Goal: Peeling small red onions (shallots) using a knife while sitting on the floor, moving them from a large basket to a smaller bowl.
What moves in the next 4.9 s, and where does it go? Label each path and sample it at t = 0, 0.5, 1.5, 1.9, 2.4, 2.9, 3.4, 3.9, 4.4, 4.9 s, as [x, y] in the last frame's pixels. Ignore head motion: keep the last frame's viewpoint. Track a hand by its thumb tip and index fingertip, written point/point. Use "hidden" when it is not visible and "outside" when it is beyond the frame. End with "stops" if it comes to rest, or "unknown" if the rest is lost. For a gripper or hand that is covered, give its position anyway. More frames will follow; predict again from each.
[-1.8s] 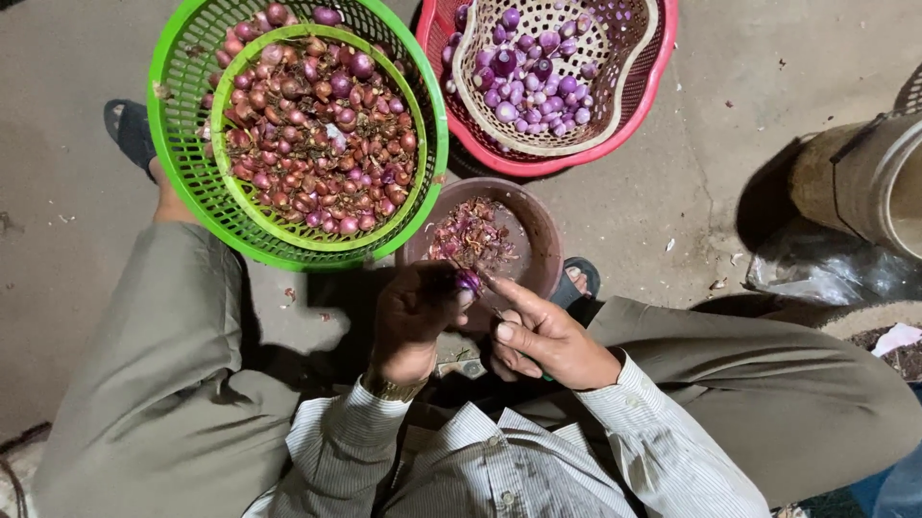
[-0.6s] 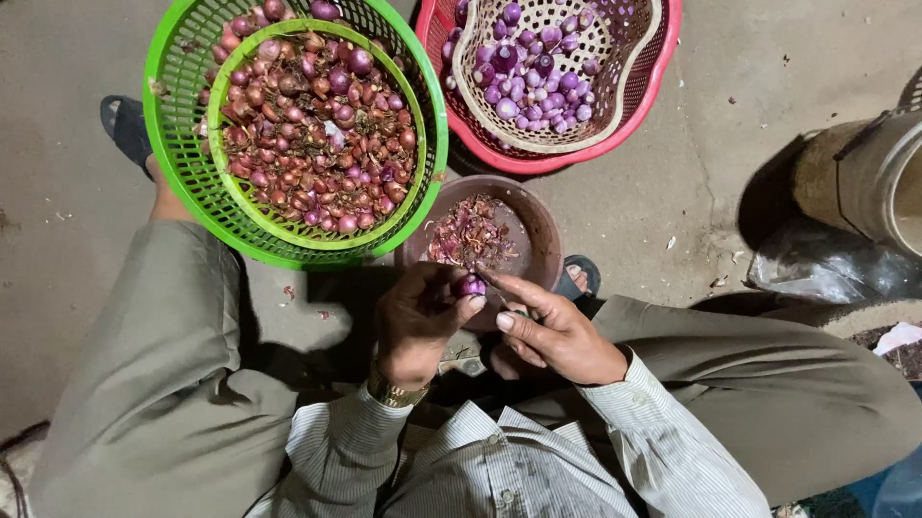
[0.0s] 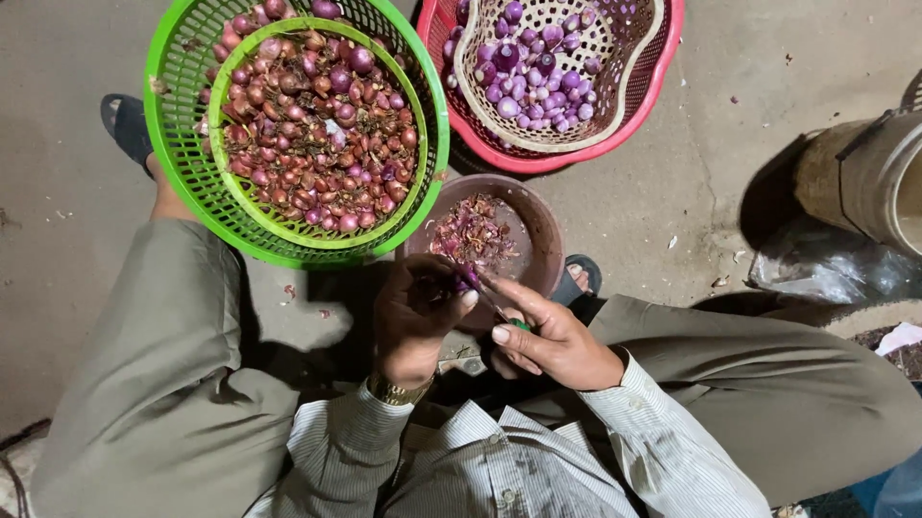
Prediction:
green-handled knife: [498, 309] [512, 302] [511, 292] [525, 278] [545, 262] [561, 257] [517, 286] [498, 288] [500, 290] [480, 315]
large purple shallot: [464, 278] [470, 283] [475, 285] [464, 281] [511, 162] hidden hidden hidden hidden hidden
small shallot: hidden hidden hidden hidden hidden hidden hidden hidden [413, 220] [448, 289]
left hand: [480, 293]/[451, 271] [482, 298]/[458, 266] [463, 298]/[463, 266] [448, 288]/[459, 257] [490, 169]/[503, 135] [487, 266]/[505, 248] [368, 184]/[367, 173] [404, 193]/[420, 178] [409, 220]/[406, 195] [453, 302]/[450, 283]
right hand: [501, 336]/[487, 278] [515, 318]/[502, 265] [514, 307]/[502, 260] [523, 285]/[519, 242] [538, 258]/[547, 222] [559, 266]/[565, 224] [507, 287]/[508, 290] [490, 306]/[485, 259] [503, 300]/[485, 259] [497, 337]/[479, 277]

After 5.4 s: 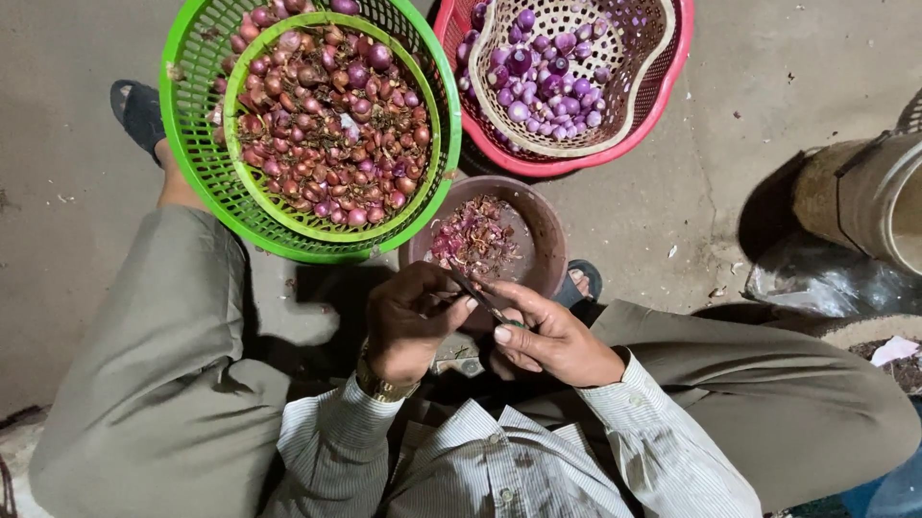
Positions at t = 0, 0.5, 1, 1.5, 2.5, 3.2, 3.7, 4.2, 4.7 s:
small shallot: [460, 294] [470, 284] [460, 289] [482, 288] [476, 287] [471, 283] [470, 283] [476, 280] [479, 285]
left hand: [473, 305]/[456, 297] [468, 288]/[465, 275] [471, 293]/[457, 279] [476, 300]/[470, 276] [475, 296]/[469, 278] [472, 289]/[463, 276] [470, 290]/[459, 277] [472, 287]/[464, 271] [474, 291]/[469, 276]
right hand: [503, 332]/[486, 282] [512, 312]/[502, 272] [502, 338]/[488, 278] [512, 323]/[501, 280] [516, 329]/[502, 277] [511, 333]/[501, 274] [510, 339]/[501, 275] [513, 326]/[503, 274] [516, 323]/[504, 271]

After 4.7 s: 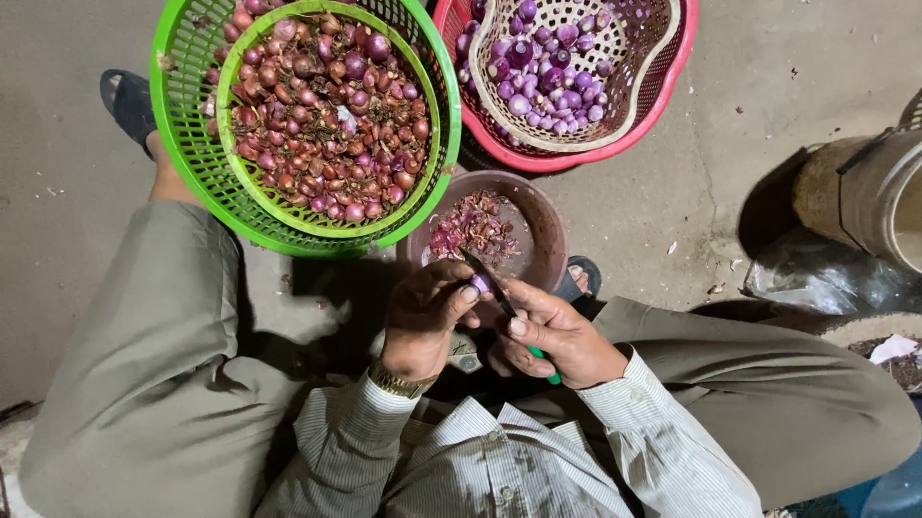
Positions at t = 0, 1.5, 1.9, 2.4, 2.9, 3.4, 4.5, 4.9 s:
green-handled knife: [507, 308] [506, 304] [510, 299] [517, 292] [500, 307] [506, 306] [503, 305] [512, 300]
right hand: [516, 322]/[505, 270] [514, 320]/[503, 274] [517, 315]/[509, 272] [520, 305]/[517, 263] [501, 336]/[497, 260] [509, 331]/[506, 267] [502, 332]/[490, 269] [513, 321]/[504, 266]

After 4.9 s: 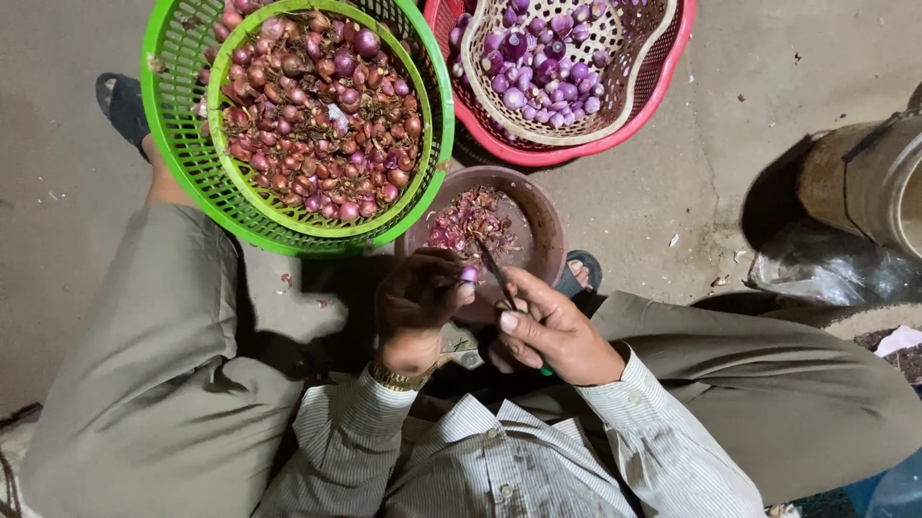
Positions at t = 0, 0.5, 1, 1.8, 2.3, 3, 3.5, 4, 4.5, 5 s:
green-handled knife: [509, 298] [524, 275] [515, 288] [496, 289] [483, 312] [501, 315] [507, 305] [493, 308] [503, 302] [497, 309]
small shallot: [468, 273] [475, 244] hidden hidden hidden hidden hidden hidden hidden hidden
small shallot: hidden hidden hidden [425, 251] [451, 292] [471, 292] [463, 277] [459, 290] [463, 281] [465, 282]
left hand: [479, 287]/[458, 273] [475, 247]/[471, 247] [331, 178]/[325, 160] [422, 263]/[429, 239] [456, 299]/[445, 284] [475, 302]/[471, 283] [452, 287]/[448, 276] [474, 296]/[459, 291] [464, 290]/[456, 271] [468, 286]/[454, 275]
right hand: [510, 319]/[500, 263] [523, 281]/[518, 239] [501, 286]/[503, 284] [506, 299]/[489, 263] [498, 341]/[478, 287] [503, 321]/[489, 288] [512, 318]/[495, 264] [502, 333]/[481, 282] [507, 325]/[493, 273] [504, 330]/[489, 284]

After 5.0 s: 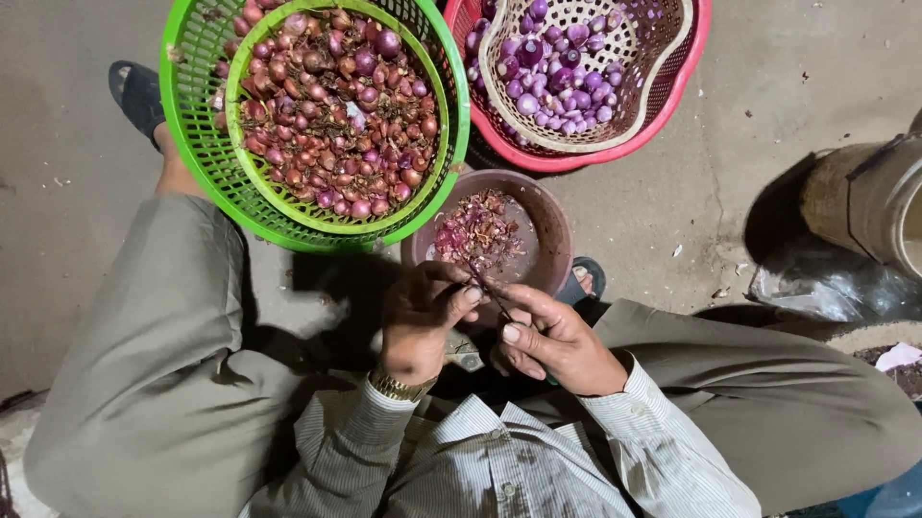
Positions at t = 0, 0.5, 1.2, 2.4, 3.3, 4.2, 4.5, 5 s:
right hand: [511, 332]/[497, 286] [512, 334]/[503, 267] [522, 320]/[515, 270] [520, 317]/[513, 271] [518, 319]/[507, 266] [515, 330]/[506, 271] [521, 322]/[510, 256] [519, 325]/[508, 267]

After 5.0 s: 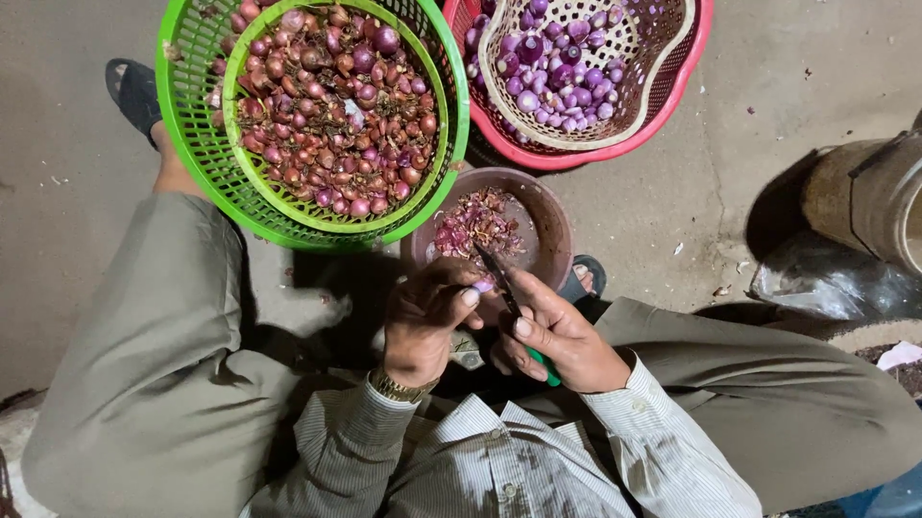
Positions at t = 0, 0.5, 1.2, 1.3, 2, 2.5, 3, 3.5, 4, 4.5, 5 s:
green-handled knife: [514, 308] [525, 290] [531, 272] [533, 267] [563, 271] [521, 285] [514, 304] [501, 313] [515, 311] [527, 306] [507, 306]
small shallot: [481, 285] [480, 278] [505, 253] [503, 256] hidden hidden hidden hidden hidden hidden hidden
small shallot: hidden hidden hidden hidden hidden [374, 176] [471, 281] [463, 296] [491, 298] [479, 281] [481, 292]
left hand: [473, 292]/[472, 281] [473, 288]/[468, 271] [507, 263]/[503, 240] [500, 264]/[498, 244] [357, 171]/[351, 157] [382, 186]/[373, 166] [472, 292]/[464, 275] [479, 301]/[457, 293] [495, 306]/[489, 298] [470, 291]/[466, 278] [495, 294]/[483, 287]
right hand: [519, 323]/[508, 265] [529, 301]/[524, 255] [539, 284]/[530, 235] [543, 279]/[533, 236] [538, 270]/[536, 283] [513, 292]/[515, 244] [523, 312]/[502, 272] [512, 341]/[494, 287] [516, 324]/[503, 284] [532, 317]/[517, 272] [516, 327]/[498, 280]

